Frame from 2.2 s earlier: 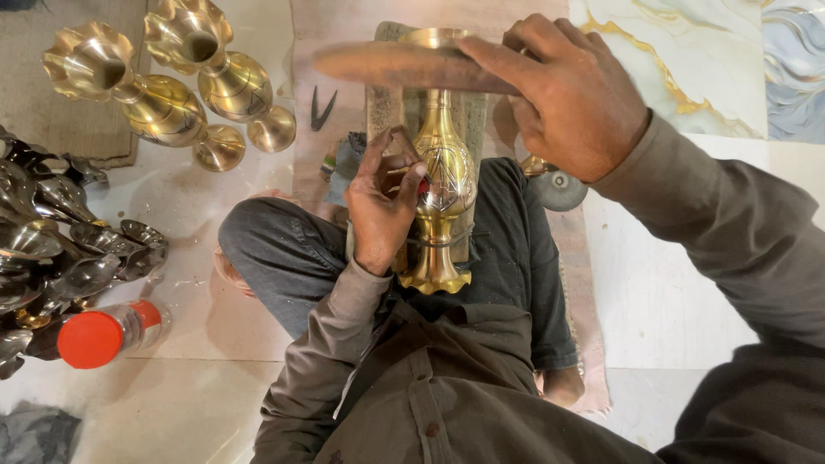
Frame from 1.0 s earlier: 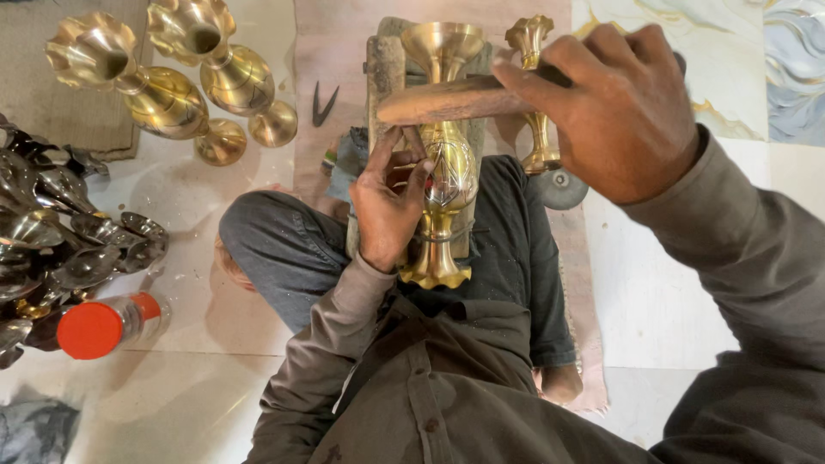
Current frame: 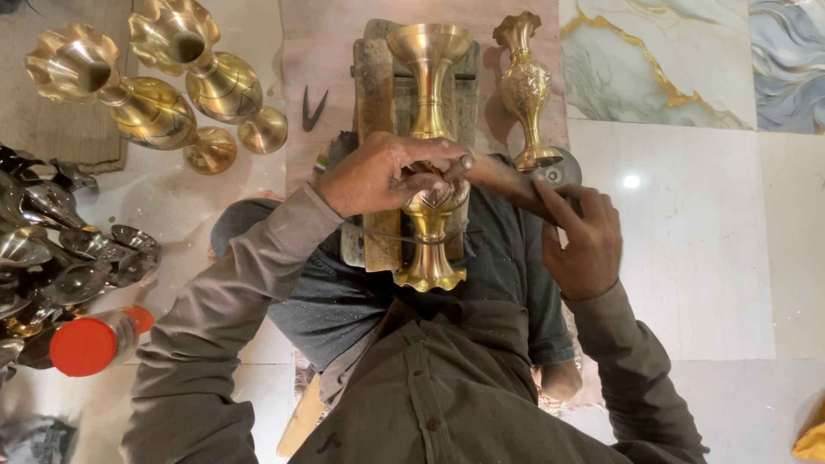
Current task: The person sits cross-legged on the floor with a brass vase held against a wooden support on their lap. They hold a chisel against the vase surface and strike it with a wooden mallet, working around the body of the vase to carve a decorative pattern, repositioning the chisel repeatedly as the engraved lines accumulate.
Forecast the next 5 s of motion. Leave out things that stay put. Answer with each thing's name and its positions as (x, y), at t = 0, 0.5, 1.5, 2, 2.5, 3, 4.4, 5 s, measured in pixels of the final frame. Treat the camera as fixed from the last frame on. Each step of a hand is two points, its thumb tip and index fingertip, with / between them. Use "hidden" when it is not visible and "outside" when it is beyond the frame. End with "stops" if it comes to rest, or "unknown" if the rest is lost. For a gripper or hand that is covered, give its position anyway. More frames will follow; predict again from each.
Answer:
wooden mallet stick: (518, 188) (557, 172) (519, 188) (519, 189) (504, 211) (521, 213) (553, 155) (600, 154)
small metal chisel: (455, 170) (458, 178) (452, 190) (450, 193) (462, 163) (471, 178) (466, 157) (473, 167)
left hand: (442, 186)/(470, 146) (438, 186)/(466, 159) (440, 198)/(465, 173) (432, 192)/(462, 174) (451, 178)/(483, 141) (449, 186)/(489, 160) (448, 165)/(479, 133) (456, 177)/(489, 146)
right hand: (554, 220)/(542, 180) (559, 214)/(583, 166) (564, 227)/(551, 185) (557, 234)/(552, 195) (515, 257)/(524, 213) (534, 254)/(544, 214) (595, 201)/(581, 154) (587, 207)/(616, 162)

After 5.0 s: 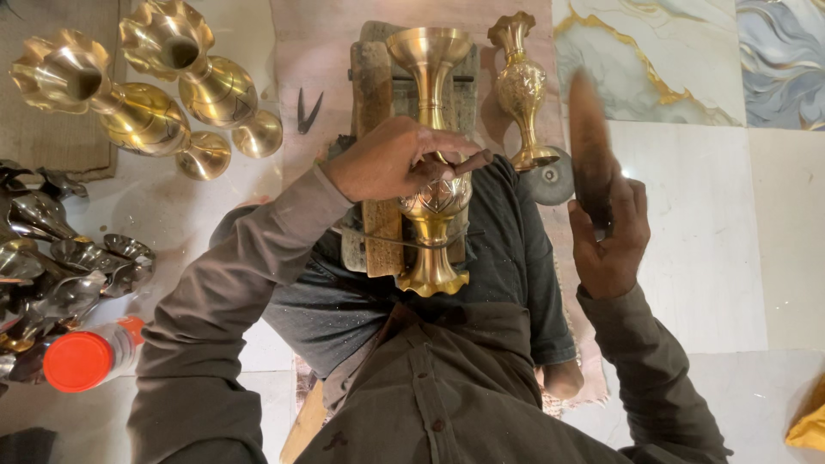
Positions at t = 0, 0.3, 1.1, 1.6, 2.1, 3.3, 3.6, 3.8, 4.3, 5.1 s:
wooden mallet stick: (592, 152) (533, 145) (571, 152) (557, 99) (533, 127) (509, 75) (497, 55) (504, 50) (500, 67) (503, 94)
small metal chisel: (467, 166) (462, 157) (470, 166) (453, 143) (462, 150) (444, 136) (436, 137) (438, 146) (451, 144) (458, 141)
left hand: (450, 177)/(482, 145) (442, 164)/(470, 133) (451, 175)/(487, 140) (445, 167)/(452, 123) (451, 166)/(470, 127) (446, 163)/(445, 126) (441, 164)/(428, 130) (442, 168)/(430, 131) (453, 166)/(450, 121) (459, 161)/(456, 121)
right hand: (580, 204)/(608, 159) (583, 187)/(566, 141) (577, 191)/(596, 138) (580, 139)/(574, 89) (581, 159)/(559, 113) (573, 95)/(525, 47) (568, 86)/(526, 30) (578, 89)/(544, 23) (565, 101)/(532, 42) (569, 104)/(516, 70)

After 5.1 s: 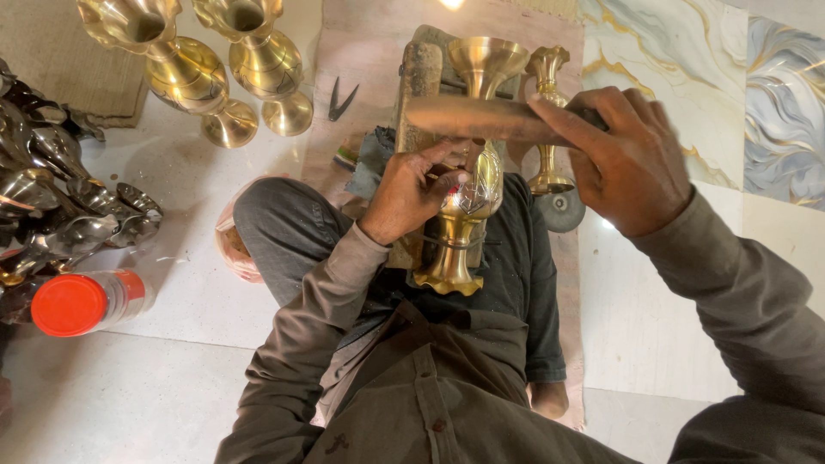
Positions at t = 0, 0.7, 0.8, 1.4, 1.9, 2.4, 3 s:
wooden mallet stick: (522, 121) (541, 117) (524, 92) (546, 113) (516, 121) (523, 120) (542, 140)
small metal chisel: (469, 159) (468, 154) (466, 150) (452, 162) (428, 187) (429, 185) (430, 193)
left hand: (467, 178)/(471, 139) (464, 174)/(471, 134) (465, 173)/(471, 131) (454, 180)/(442, 144) (450, 184)/(430, 154) (450, 188)/(440, 156) (452, 190)/(434, 163)
right hand: (582, 141)/(538, 101) (590, 135)/(544, 92) (579, 140)/(560, 76) (589, 125)/(535, 97) (565, 129)/(505, 102) (581, 138)/(538, 100) (561, 148)/(513, 126)

